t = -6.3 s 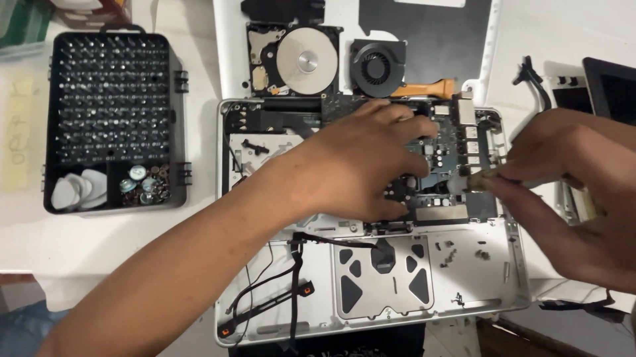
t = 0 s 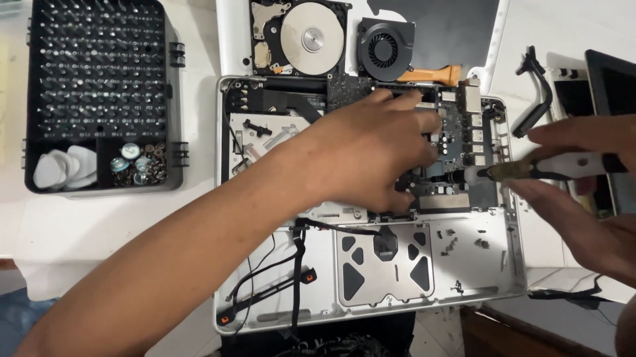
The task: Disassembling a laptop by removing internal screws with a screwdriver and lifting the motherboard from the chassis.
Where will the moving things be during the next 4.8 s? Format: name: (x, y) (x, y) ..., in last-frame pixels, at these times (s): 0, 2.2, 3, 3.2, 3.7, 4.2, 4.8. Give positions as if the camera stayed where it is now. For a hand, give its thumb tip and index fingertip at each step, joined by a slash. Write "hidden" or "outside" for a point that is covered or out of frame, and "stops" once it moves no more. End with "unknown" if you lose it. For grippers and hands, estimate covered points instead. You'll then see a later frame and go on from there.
precision screwdriver: (537, 169) (521, 196) (517, 186) (515, 195) (524, 184) (523, 184) (528, 174)
left hand: (407, 216)/(407, 186) (409, 221)/(427, 146) (404, 221)/(425, 146) (404, 221)/(426, 148) (404, 220)/(428, 145) (408, 220)/(434, 142) (408, 219)/(428, 145)
right hand: (528, 176)/(524, 149) (522, 193)/(521, 210) (539, 180)/(532, 161) (542, 200)/(529, 175) (522, 181)/(527, 168) (530, 178)/(507, 180) (526, 178)/(507, 171)

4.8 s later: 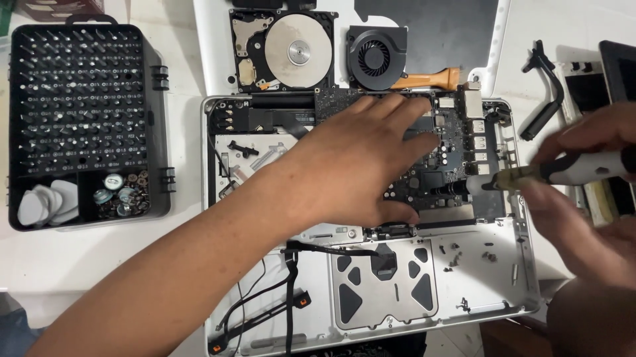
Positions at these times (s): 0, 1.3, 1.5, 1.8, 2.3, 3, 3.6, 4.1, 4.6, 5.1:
precision screwdriver: (542, 174) (546, 182) (544, 178) (547, 180) (546, 180) (555, 148) (586, 138) outside outside (632, 108)
left hand: (411, 229)/(430, 150) (412, 228)/(432, 145) (412, 229)/(431, 149) (411, 230)/(429, 151) (411, 230)/(430, 150) (421, 230)/(432, 156) (485, 223)/(453, 197) (497, 240)/(469, 235) (486, 238)/(462, 242) (504, 244)/(466, 246)
right hand: (539, 179)/(518, 170) (538, 171)/(534, 189) (532, 180)/(506, 176) (553, 184)/(548, 169) (560, 175)/(556, 163) (594, 109)/(597, 100) (626, 89)/outside outside outside outside

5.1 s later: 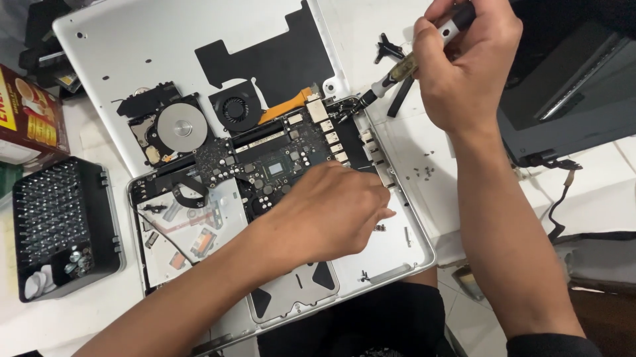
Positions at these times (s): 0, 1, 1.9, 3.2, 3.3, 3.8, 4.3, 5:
precision screwdriver: (405, 67) (405, 69) (402, 70) (404, 72) (403, 71) (403, 72) (412, 65) (418, 71)
small black heatsink plate: (310, 179) (310, 179) (310, 179) (310, 179) (310, 179) (309, 179) (316, 179) (229, 113)
left hand: (387, 208)/(355, 220) (378, 209)/(363, 210) (376, 210)/(361, 220) (307, 200)/(301, 176) (307, 200)/(302, 178) (311, 192)/(304, 173) (311, 180)/(309, 178) (225, 119)/(222, 120)
right hand: (427, 17)/(427, 21) (426, 18)/(426, 24) (421, 22)/(421, 27) (418, 14)/(438, 9) (415, 15)/(438, 8) (410, 17)/(433, 11) (428, 5)/(448, 3) (435, 5)/(449, 9)

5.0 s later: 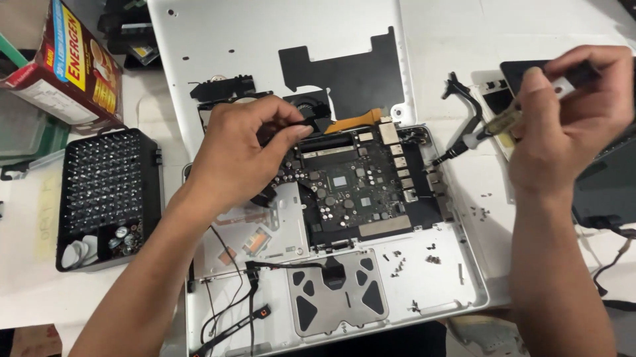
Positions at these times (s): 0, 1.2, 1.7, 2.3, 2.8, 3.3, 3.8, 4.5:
precision screwdriver: (505, 121) outside outside outside outside outside outside outside
small black heatsink plate: (314, 123) (529, 200) hidden hidden (514, 137) (514, 141) (488, 161) (488, 169)
left hand: (310, 129)/(304, 128) (520, 203)/(503, 202) unknown
right hand: (540, 66)/(554, 72) outside outside outside outside outside outside outside

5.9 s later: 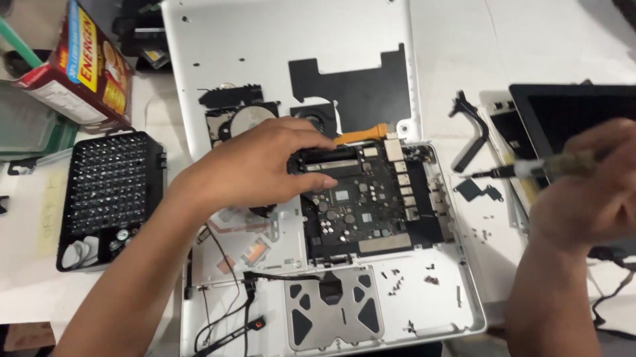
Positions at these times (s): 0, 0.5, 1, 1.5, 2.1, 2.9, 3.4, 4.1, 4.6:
precision screwdriver: (561, 166) (511, 58) (419, 138) (421, 135) (441, 114) (538, 90) (556, 115) (538, 112) (528, 110)
laptop motherboard: (345, 188) (345, 188) (346, 187) (350, 183) (351, 145) (373, 113) (376, 104) (370, 109) (367, 109)
left hand: (334, 185)/(334, 148) (312, 194)/(311, 153) (299, 197)/(307, 140) (305, 157)/(315, 129) (275, 116)/(276, 95) (258, 117)/(264, 112) (234, 105)/(244, 105) (223, 93)/(243, 89) (231, 96)/(252, 103)
right hand: outside/(568, 155) (486, 58)/(481, 82) (392, 154)/(422, 163) (394, 149)/(413, 142) (410, 127)/(435, 143) (487, 84)/(504, 73) (504, 99)/(530, 81) (491, 102)/(511, 89) (484, 98)/(484, 120)

